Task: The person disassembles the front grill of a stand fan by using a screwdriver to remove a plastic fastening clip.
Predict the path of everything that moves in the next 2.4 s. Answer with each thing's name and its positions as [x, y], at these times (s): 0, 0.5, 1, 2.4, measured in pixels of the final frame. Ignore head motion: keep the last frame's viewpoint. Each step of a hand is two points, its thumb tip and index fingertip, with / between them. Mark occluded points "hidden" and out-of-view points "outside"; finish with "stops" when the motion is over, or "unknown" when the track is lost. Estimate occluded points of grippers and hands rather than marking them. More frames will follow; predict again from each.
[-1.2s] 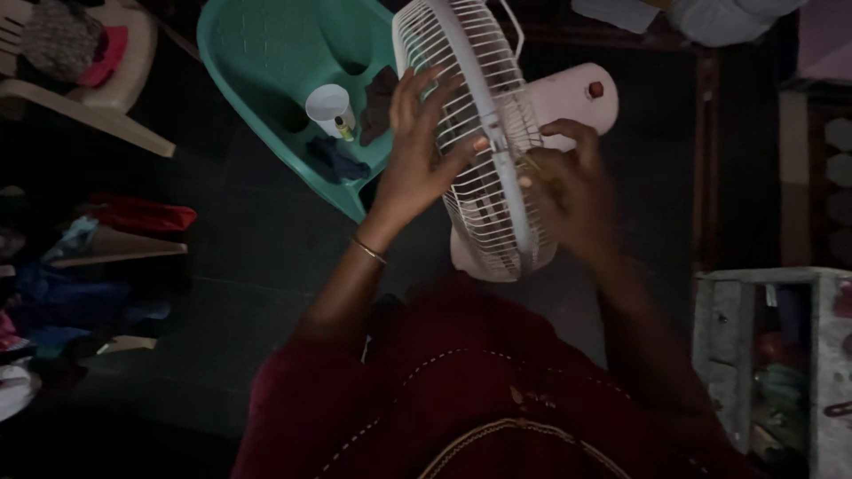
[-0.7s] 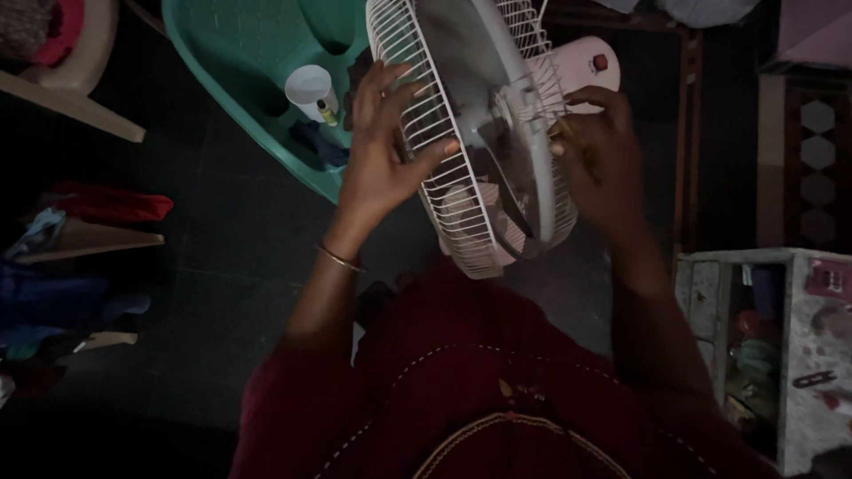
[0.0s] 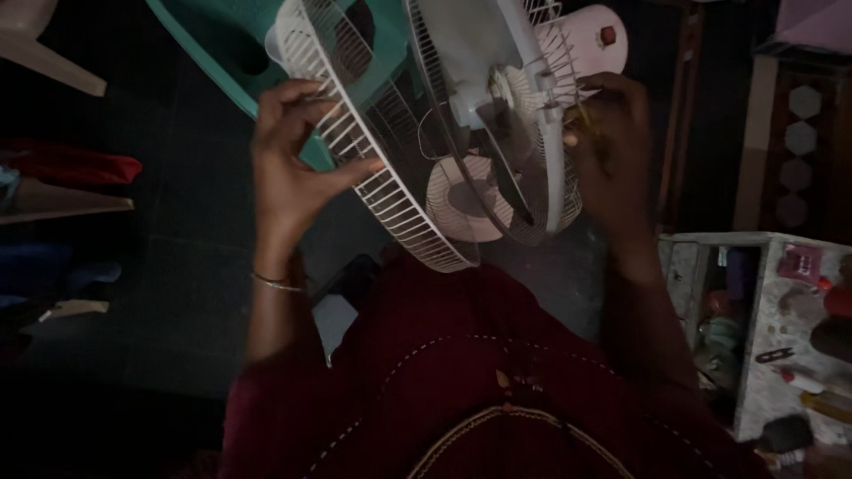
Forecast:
white wire front fan grill: [375, 130] [319, 159] [282, 180] [376, 152]
yellow-handled screwdriver: [591, 126] [592, 107] [588, 115] [518, 236]
left hand: [384, 165]/[345, 104] [280, 207]/[232, 150] [268, 228]/[214, 178] [414, 188]/[375, 145]
right hand: [569, 129]/[568, 113] [569, 119]/[580, 92] [558, 116]/[576, 74] [505, 246]/[502, 231]

